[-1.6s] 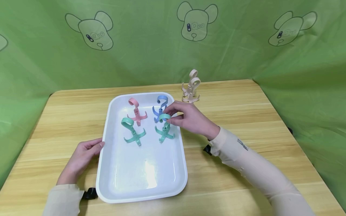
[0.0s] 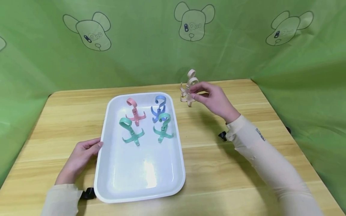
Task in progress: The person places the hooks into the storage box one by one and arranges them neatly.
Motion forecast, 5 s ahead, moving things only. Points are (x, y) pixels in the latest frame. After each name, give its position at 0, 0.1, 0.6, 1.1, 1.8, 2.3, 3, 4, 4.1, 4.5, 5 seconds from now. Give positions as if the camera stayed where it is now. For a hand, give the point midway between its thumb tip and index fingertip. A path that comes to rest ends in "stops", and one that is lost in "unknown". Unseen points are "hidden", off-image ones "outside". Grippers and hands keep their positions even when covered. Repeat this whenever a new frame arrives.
beige plastic hook: (190, 92) (190, 92) (190, 92) (190, 92) (189, 92) (190, 92) (192, 93) (196, 101) (197, 102) (196, 107) (195, 114)
right hand: (199, 93) (201, 92) (205, 86) (207, 79) (203, 80) (203, 81) (205, 81) (208, 87) (208, 88) (207, 93) (205, 100)

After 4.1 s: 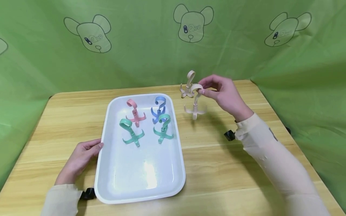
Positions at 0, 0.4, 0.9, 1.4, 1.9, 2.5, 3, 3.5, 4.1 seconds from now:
beige plastic hook: (196, 103) (195, 108) (194, 115) (189, 126) (174, 136) (152, 146) (142, 153) (135, 155) (135, 159)
right hand: (207, 88) (206, 94) (205, 100) (199, 112) (184, 121) (157, 135) (145, 142) (139, 144) (139, 150)

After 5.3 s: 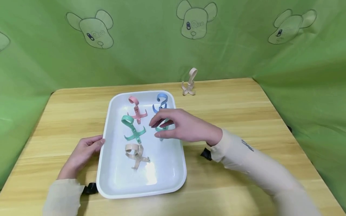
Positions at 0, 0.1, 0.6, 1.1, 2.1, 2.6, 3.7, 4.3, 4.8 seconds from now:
right hand: (161, 131) (164, 126) (187, 97) (200, 82) (205, 69) (203, 68) (202, 72) (205, 70) (207, 71)

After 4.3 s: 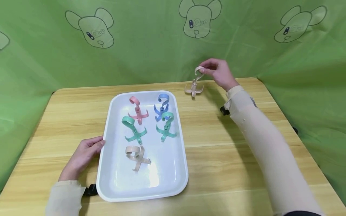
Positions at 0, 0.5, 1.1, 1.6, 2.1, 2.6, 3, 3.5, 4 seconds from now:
beige plastic hook: (195, 82) (198, 85) (205, 90) (206, 94) (203, 97) (201, 102) (201, 106) (199, 114) (189, 129)
right hand: (208, 69) (211, 70) (216, 75) (217, 78) (215, 81) (213, 86) (214, 90) (214, 97) (205, 110)

